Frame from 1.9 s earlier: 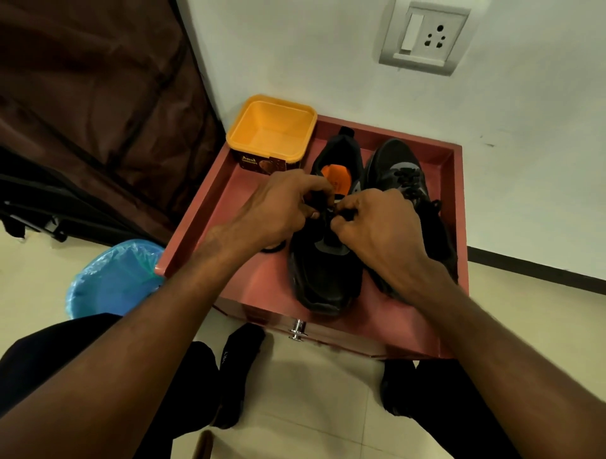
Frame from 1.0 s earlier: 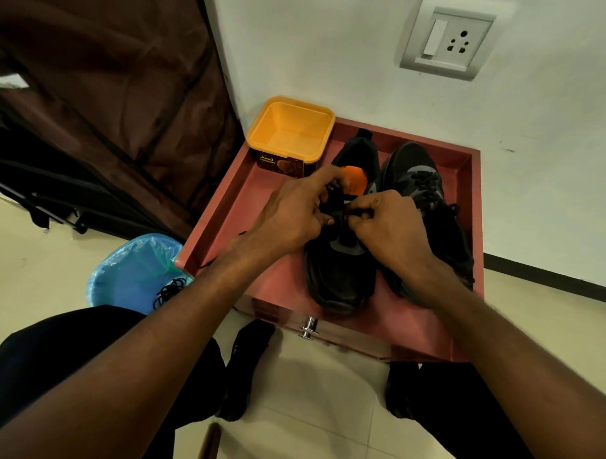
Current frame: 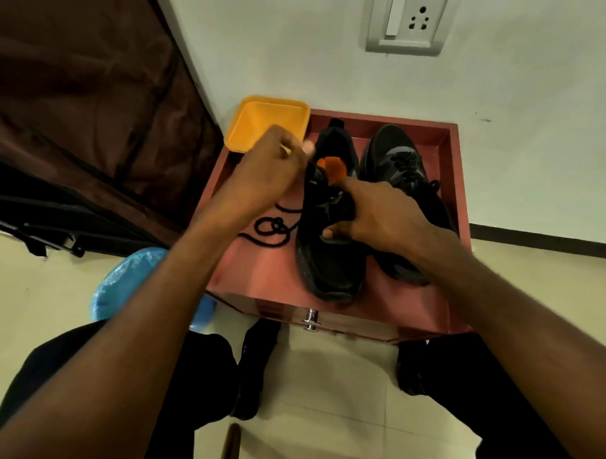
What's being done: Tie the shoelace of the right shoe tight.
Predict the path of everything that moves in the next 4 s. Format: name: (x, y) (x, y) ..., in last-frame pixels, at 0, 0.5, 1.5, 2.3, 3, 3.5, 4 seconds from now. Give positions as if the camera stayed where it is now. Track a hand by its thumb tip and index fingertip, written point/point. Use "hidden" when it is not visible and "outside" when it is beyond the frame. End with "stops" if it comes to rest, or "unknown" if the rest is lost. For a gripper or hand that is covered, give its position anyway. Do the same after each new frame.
black shoelace: (282, 220) (290, 173) (297, 217) (286, 186) (290, 226) (333, 186) (335, 187)
left hand: (306, 147)/(299, 153) (284, 108)/(291, 126) (313, 202)/(309, 204) (278, 162)/(270, 155) (318, 146)/(318, 142) (292, 225)/(287, 225) (329, 195)/(325, 207)
right hand: (321, 232)/(331, 182) (320, 231)/(332, 178) (321, 231)/(333, 182) (304, 224)/(304, 195) (346, 188)/(343, 176) (397, 141)/(385, 136) (358, 156)/(361, 155)

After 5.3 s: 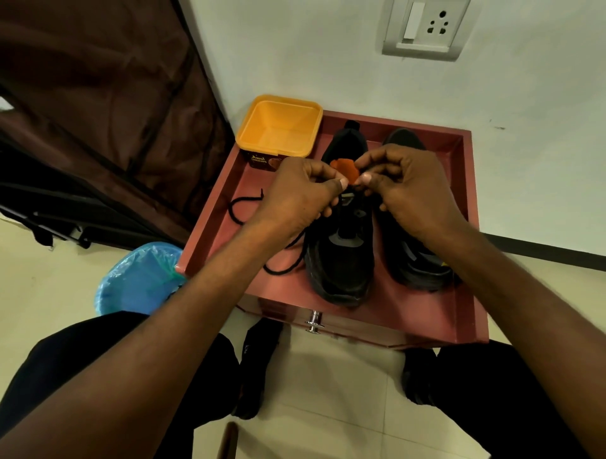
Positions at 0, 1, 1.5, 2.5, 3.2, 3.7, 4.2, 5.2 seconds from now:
black shoelace: (348, 188) (356, 200) (356, 201) (357, 210) (359, 209) (360, 211) (363, 204) (358, 205)
left hand: (341, 182)/(340, 186) (346, 206)/(345, 199) (351, 206)/(352, 199) (331, 195)/(353, 182) (311, 207)/(350, 194) (306, 208)/(348, 196) (301, 210)/(347, 197) (339, 187)/(338, 175)
right hand: (369, 174)/(361, 162) (372, 209)/(361, 190) (373, 209)/(360, 192) (361, 209)/(363, 211) (359, 215)/(363, 207) (366, 208)/(367, 209) (383, 195)/(380, 194) (367, 207)/(368, 197)

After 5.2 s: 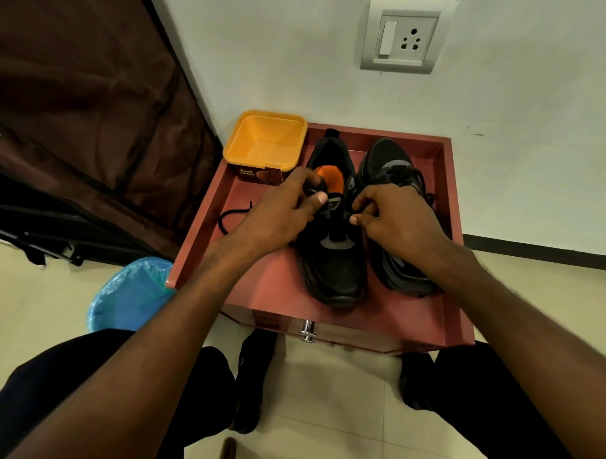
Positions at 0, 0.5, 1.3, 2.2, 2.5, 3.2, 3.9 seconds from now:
black shoelace: (343, 214) (332, 216) (336, 193) (334, 173) (337, 189) (335, 188) (329, 199)
left hand: (323, 198)/(322, 186) (305, 209)/(299, 214) (310, 146)/(340, 164) (303, 170)/(305, 174) (325, 175)/(328, 183) (313, 177)/(319, 181) (305, 206)/(326, 176)
right hand: (351, 216)/(352, 206) (367, 213)/(352, 208) (344, 173)/(329, 161) (380, 179)/(368, 159) (349, 180)/(343, 180) (351, 184)/(348, 187) (338, 196)/(333, 193)

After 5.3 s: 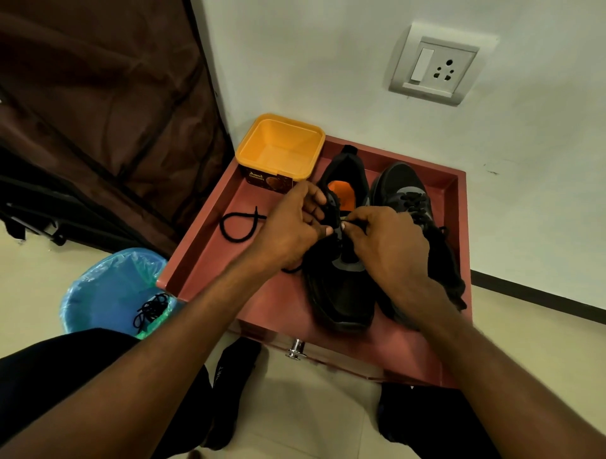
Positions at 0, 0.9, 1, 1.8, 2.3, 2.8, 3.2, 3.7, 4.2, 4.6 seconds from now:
black shoelace: (337, 227) (329, 216) (324, 210) (315, 207) (299, 194) (308, 196) (313, 221) (306, 223) (305, 227) (371, 199)
left hand: (331, 231)/(326, 206) (338, 205)/(339, 207) (324, 169)/(325, 175) (329, 197)/(318, 197) (285, 136)/(285, 144) (302, 170)/(296, 175) (327, 228)/(322, 227) (306, 214)/(304, 213) (287, 218)/(276, 202) (372, 179)/(379, 171)
right hand: (347, 219)/(346, 214) (349, 232)/(360, 190) (345, 233)/(359, 189) (328, 255)/(360, 191) (327, 255)/(360, 192) (328, 256)/(362, 192) (327, 255)/(361, 191) (325, 248)/(335, 204) (321, 248)/(336, 233) (414, 173)/(403, 160)

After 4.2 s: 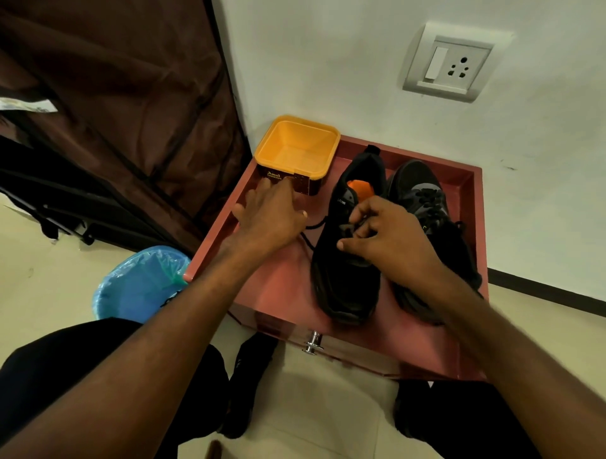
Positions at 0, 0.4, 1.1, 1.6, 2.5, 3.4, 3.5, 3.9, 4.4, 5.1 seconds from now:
black shoe with orange insole: (347, 242) (353, 244) (353, 244) (353, 244) (353, 244) (361, 248) (361, 248) (357, 248) (357, 245) (353, 237)
black shoelace: (322, 223) (386, 194) (357, 206) (352, 214) (367, 202) (310, 301) (309, 301) (305, 300) (303, 297) (301, 291)
left hand: (304, 215)/(294, 200) (387, 174)/(393, 168) (358, 200)/(348, 189) (328, 227)/(316, 230) (356, 201)/(357, 202) (363, 213)/(366, 212) (367, 212)/(374, 208) (365, 219)/(373, 211) (360, 220)/(363, 218) (328, 209)/(362, 203)
right hand: (337, 243)/(351, 228) (428, 168)/(417, 156) (413, 203)/(385, 195) (392, 204)/(387, 197) (382, 204)/(369, 184) (389, 230)/(373, 207) (389, 230)/(374, 207) (384, 231)/(372, 208) (386, 224)/(378, 198) (380, 213)/(375, 217)

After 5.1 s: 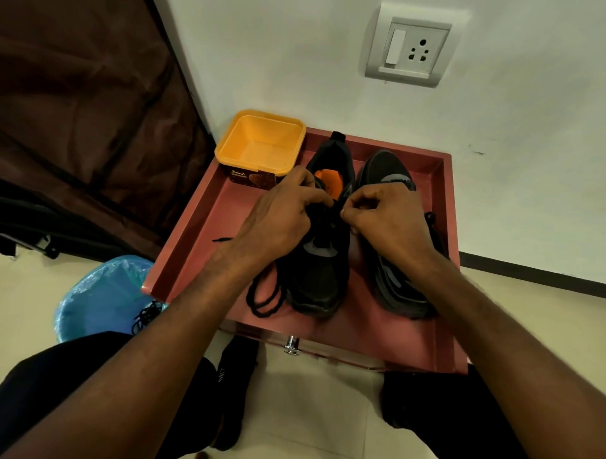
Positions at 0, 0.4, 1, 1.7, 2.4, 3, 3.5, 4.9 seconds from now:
black shoelace: (270, 295) (271, 295) (270, 292) (344, 205) (350, 199) (338, 214) (339, 214) (333, 181)
left hand: (294, 206)/(329, 198) (295, 206)/(330, 192) (291, 209)/(327, 194) (283, 216)/(328, 203) (281, 217)/(324, 202) (298, 215)/(330, 175) (294, 211)/(301, 171) (306, 168)/(302, 173)
right hand: (347, 208)/(342, 213) (343, 209)/(344, 208) (346, 200)/(347, 185) (364, 186)/(361, 186) (407, 169)/(409, 154) (349, 206)/(351, 192) (355, 208)/(359, 212) (370, 176)/(367, 169)

